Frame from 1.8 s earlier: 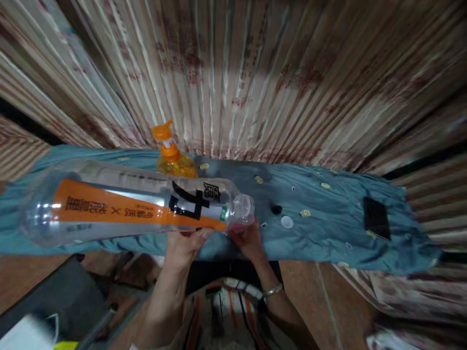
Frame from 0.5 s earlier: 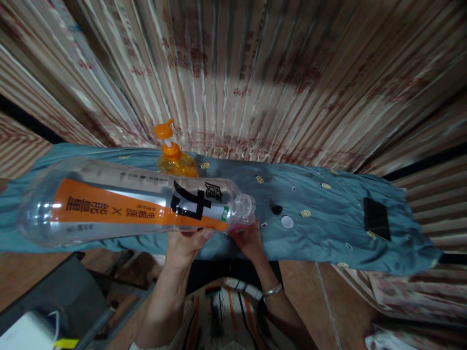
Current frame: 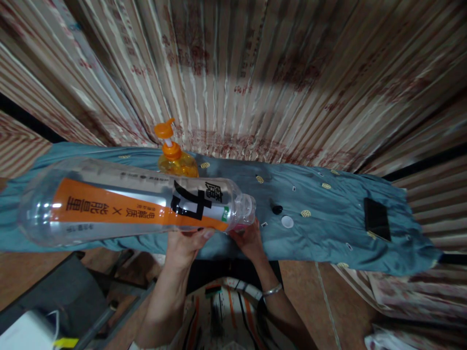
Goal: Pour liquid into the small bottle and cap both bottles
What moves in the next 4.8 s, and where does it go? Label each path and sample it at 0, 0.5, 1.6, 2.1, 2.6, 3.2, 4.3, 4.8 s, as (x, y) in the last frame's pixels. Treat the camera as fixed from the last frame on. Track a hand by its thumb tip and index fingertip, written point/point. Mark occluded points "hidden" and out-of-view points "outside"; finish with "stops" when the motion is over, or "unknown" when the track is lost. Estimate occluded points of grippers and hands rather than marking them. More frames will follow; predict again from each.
left hand: (211, 227)/(203, 212) (213, 228)/(203, 205) (213, 227)/(202, 204) (212, 227)/(202, 207) (213, 227)/(202, 197) (214, 227)/(203, 201) (213, 227)/(203, 215) (214, 226)/(204, 212)

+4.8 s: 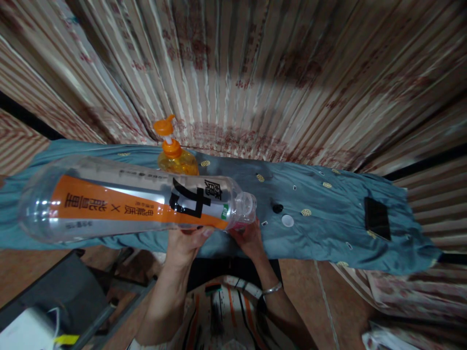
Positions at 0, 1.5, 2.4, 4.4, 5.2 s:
left hand: (214, 225)/(204, 210) (213, 225)/(198, 211) (214, 227)/(202, 212) (215, 225)/(205, 218) (211, 224)/(198, 195)

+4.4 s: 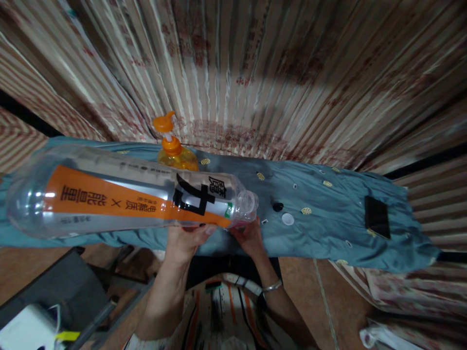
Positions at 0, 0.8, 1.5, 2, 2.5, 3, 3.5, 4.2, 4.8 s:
left hand: (216, 222)/(205, 216) (212, 222)/(199, 193) (212, 220)/(197, 187) (213, 220)/(195, 187) (209, 220)/(194, 189) (212, 221)/(197, 188) (212, 221)/(196, 186) (214, 221)/(198, 188) (212, 219)/(198, 192)

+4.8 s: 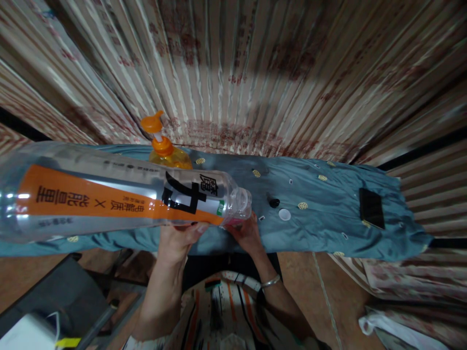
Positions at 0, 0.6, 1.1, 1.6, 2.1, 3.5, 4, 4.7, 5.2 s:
left hand: (206, 219)/(191, 192) (204, 221)/(192, 189) (209, 221)/(195, 211) (205, 220)/(191, 190) (209, 221)/(196, 194) (204, 221)/(196, 212) (201, 222)/(195, 211) (205, 220)/(199, 217) (206, 221)/(197, 218)

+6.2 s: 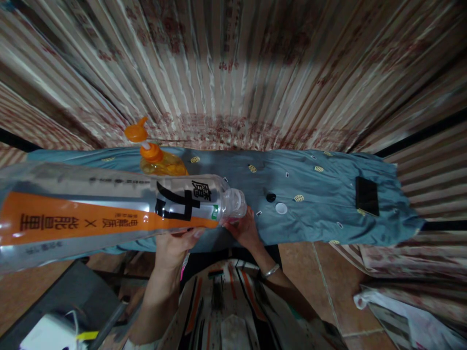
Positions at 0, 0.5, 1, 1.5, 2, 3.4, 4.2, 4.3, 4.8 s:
left hand: (201, 224)/(191, 205) (202, 221)/(194, 212) (203, 223)/(197, 218) (200, 223)/(196, 217) (204, 224)/(195, 215) (201, 223)/(198, 216) stops

